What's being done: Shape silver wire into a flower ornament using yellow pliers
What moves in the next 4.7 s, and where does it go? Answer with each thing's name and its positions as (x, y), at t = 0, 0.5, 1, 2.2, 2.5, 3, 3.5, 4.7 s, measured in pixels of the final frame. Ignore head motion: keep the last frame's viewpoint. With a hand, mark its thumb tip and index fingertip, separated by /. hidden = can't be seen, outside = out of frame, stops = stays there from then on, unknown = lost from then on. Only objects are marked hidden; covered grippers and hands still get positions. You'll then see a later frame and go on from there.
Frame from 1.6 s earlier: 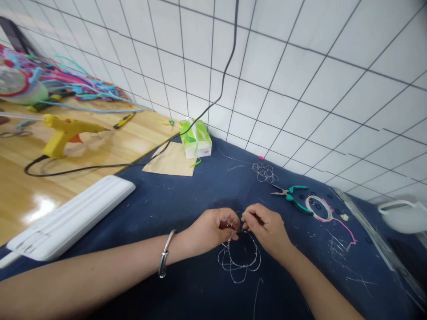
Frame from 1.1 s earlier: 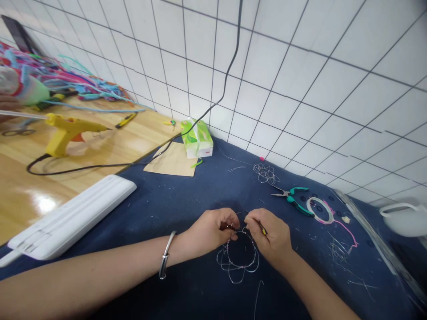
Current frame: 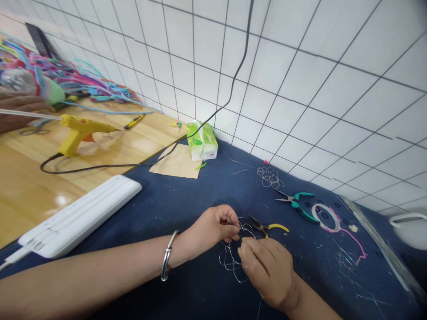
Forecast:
silver wire flower ornament: (237, 251) (237, 250) (233, 247) (235, 261) (235, 258) (235, 244) (236, 242) (237, 245)
yellow-handled pliers: (265, 228) (265, 228) (265, 228) (265, 228) (269, 233) (278, 229) (262, 243) (263, 251)
left hand: (242, 230)/(239, 226) (243, 232)/(238, 225) (242, 231)/(237, 225) (245, 239)/(241, 232) (243, 237)/(240, 231) (238, 230)/(238, 222) (240, 226)/(238, 220) (244, 231)/(241, 222)
right hand: (245, 256)/(240, 249) (242, 254)/(242, 251) (236, 262)/(233, 254) (264, 242)/(252, 231) (276, 253)/(274, 227) (276, 236)/(271, 232) (266, 240)/(262, 261) (266, 244)/(257, 263)

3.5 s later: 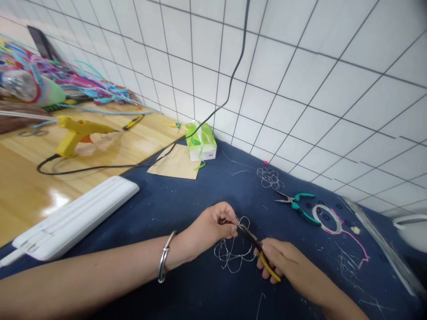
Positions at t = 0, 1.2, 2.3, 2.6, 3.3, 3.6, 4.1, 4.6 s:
silver wire flower ornament: (234, 244) (235, 248) (233, 245) (233, 249) (236, 249) (234, 252) (232, 254) (230, 262)
yellow-handled pliers: (259, 247) (260, 256) (261, 255) (260, 257) (266, 249) (265, 251) (265, 251) (266, 248)
left hand: (237, 228)/(236, 222) (241, 234)/(239, 224) (237, 237)/(237, 225) (239, 242)/(240, 228) (239, 243)/(240, 228) (237, 243)/(240, 230) (240, 241)/(240, 231) (243, 241)/(240, 238)
right hand: (264, 243)/(260, 264) (265, 247)/(255, 266) (267, 252)/(263, 273) (264, 253)/(263, 275) (269, 260)/(268, 248) (266, 258)/(266, 248) (266, 258)/(267, 248) (267, 253)/(268, 242)

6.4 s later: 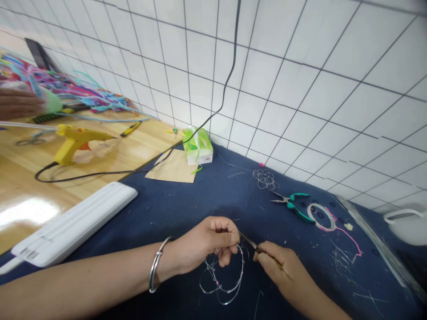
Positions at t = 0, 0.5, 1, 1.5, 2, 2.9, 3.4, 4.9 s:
silver wire flower ornament: (224, 270) (225, 278) (227, 274) (226, 273) (223, 273) (226, 272) (230, 264) (229, 261)
right hand: (258, 254)/(258, 268) (260, 256)/(259, 246) (259, 254)/(258, 255) (258, 254)/(257, 256) (261, 258)/(257, 255) (261, 258)/(267, 271) (261, 262)/(259, 253) (265, 259)/(260, 243)

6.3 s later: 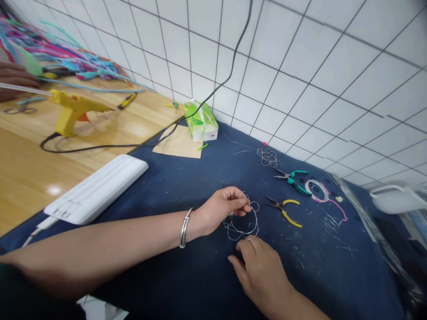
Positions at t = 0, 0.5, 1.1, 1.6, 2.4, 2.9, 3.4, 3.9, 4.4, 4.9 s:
silver wire flower ornament: (242, 219) (241, 221) (242, 217) (243, 219) (246, 215) (243, 218) (243, 217) (244, 218) (240, 204) (242, 200)
yellow-handled pliers: (281, 207) (281, 207) (281, 207) (281, 207) (281, 207) (281, 207) (281, 207) (281, 207) (283, 208) (299, 201)
short silver wire piece: hidden hidden hidden (265, 244) (259, 206) (255, 207) (246, 215) hidden hidden hidden
left hand: (248, 200)/(247, 201) (248, 203)/(246, 204) (245, 198)/(243, 200) (248, 201)/(248, 202) (248, 195)/(248, 196) (249, 197)/(247, 199) (249, 197)/(246, 199) (250, 202)/(249, 204) (245, 186)/(244, 188) (244, 184)/(244, 186)
right hand: (235, 256)/(237, 255) (244, 250)/(241, 254) (257, 247)/(252, 250) (285, 249)/(281, 258) (266, 212)/(266, 223) (263, 222)/(259, 219) (242, 232)/(245, 225) (233, 241)/(244, 229) (281, 210)/(284, 196) (299, 204)/(293, 198)

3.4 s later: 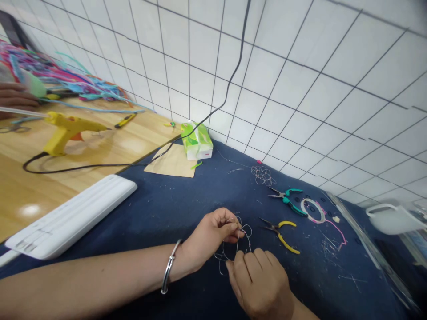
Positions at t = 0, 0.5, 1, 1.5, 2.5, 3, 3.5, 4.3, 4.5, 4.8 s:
silver wire flower ornament: (234, 246) (235, 247) (231, 231) (233, 226) (232, 227) (234, 230) (234, 233) (234, 237) stops
yellow-handled pliers: (278, 229) (278, 229) (278, 231) (294, 223) (251, 229) (253, 231) (254, 234) (255, 240) stops
left hand: (240, 223)/(237, 225) (241, 229)/(240, 230) (236, 210)/(235, 212) (235, 207)/(235, 209) (234, 210)/(236, 211) (238, 214)/(239, 215) (240, 216)/(239, 217) (241, 217)/(241, 219) stops
right hand: (232, 265)/(236, 255) (221, 276)/(234, 261) (276, 234)/(278, 218) (294, 228)/(287, 221) (257, 229)/(260, 245) (258, 232)/(264, 249) (260, 234)/(268, 253) (260, 231)/(253, 251) (259, 231)/(253, 253) (260, 236)/(256, 256)

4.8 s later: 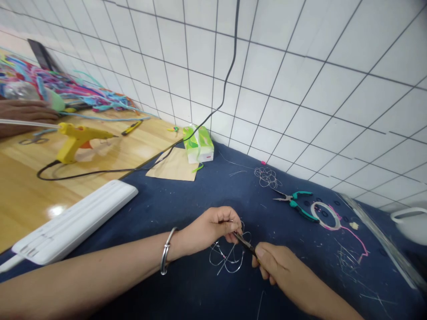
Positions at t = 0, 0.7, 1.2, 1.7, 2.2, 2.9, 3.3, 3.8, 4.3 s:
yellow-handled pliers: (254, 251) (251, 251) (251, 252) (251, 251) (251, 248) (247, 240) stops
left hand: (240, 225)/(241, 229) (237, 225)/(239, 230) (236, 226)/(238, 231) (237, 226)/(238, 230) (235, 239)/(241, 228) (232, 233)/(236, 225) (230, 231)/(235, 228) (228, 229)/(234, 226) (232, 233)/(236, 226)
right hand: (260, 247)/(257, 269) (256, 256)/(261, 272) (257, 253)/(263, 276) (258, 252)/(263, 273) (259, 253)/(259, 266) (254, 249)/(258, 255) stops

